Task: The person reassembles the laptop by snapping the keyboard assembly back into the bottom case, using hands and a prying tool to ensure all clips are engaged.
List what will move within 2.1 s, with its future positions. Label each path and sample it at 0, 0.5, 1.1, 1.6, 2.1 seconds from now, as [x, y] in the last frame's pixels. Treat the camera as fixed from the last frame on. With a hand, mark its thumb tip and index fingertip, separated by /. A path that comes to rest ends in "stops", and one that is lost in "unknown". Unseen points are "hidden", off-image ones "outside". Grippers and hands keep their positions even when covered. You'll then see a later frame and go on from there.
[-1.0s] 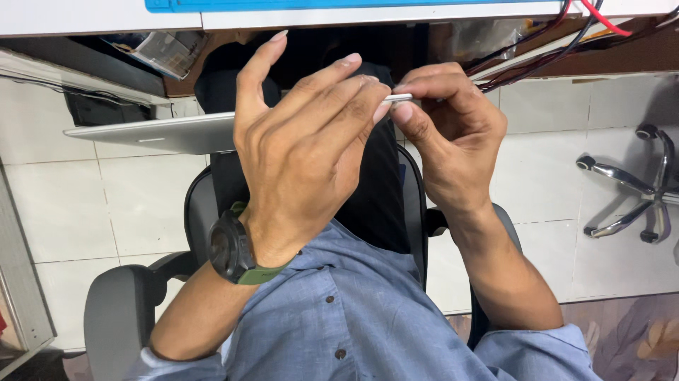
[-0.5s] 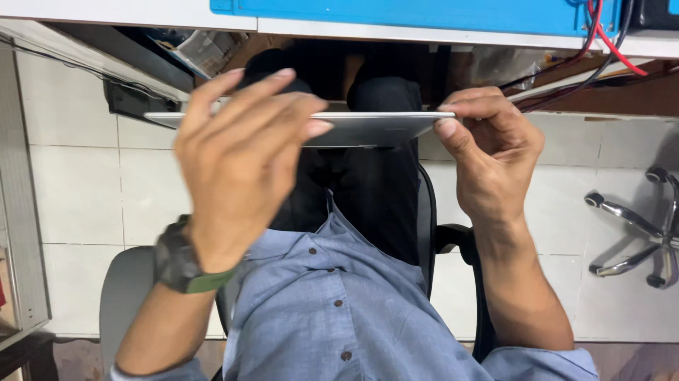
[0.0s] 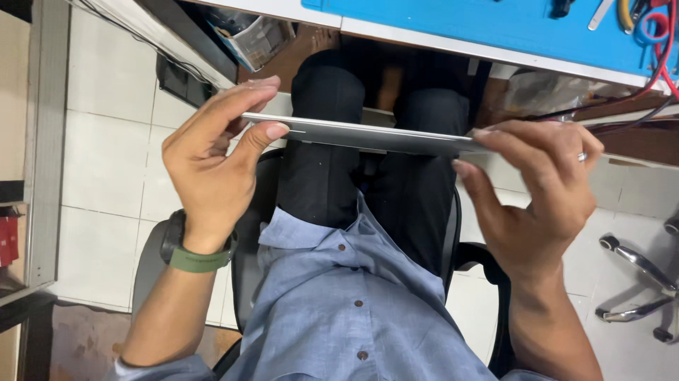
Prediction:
thin silver laptop panel: [363, 138] [389, 153] [343, 141] [363, 124] [365, 157]
left hand: [287, 124]/[271, 98] [279, 150]/[280, 127] [240, 141]/[256, 126] [253, 131]/[260, 98] [458, 184]/[466, 170]
right hand: [457, 162]/[480, 148] [333, 152]/[344, 145] [387, 145]/[408, 117] [470, 129]/[486, 109] [469, 193]/[488, 146]

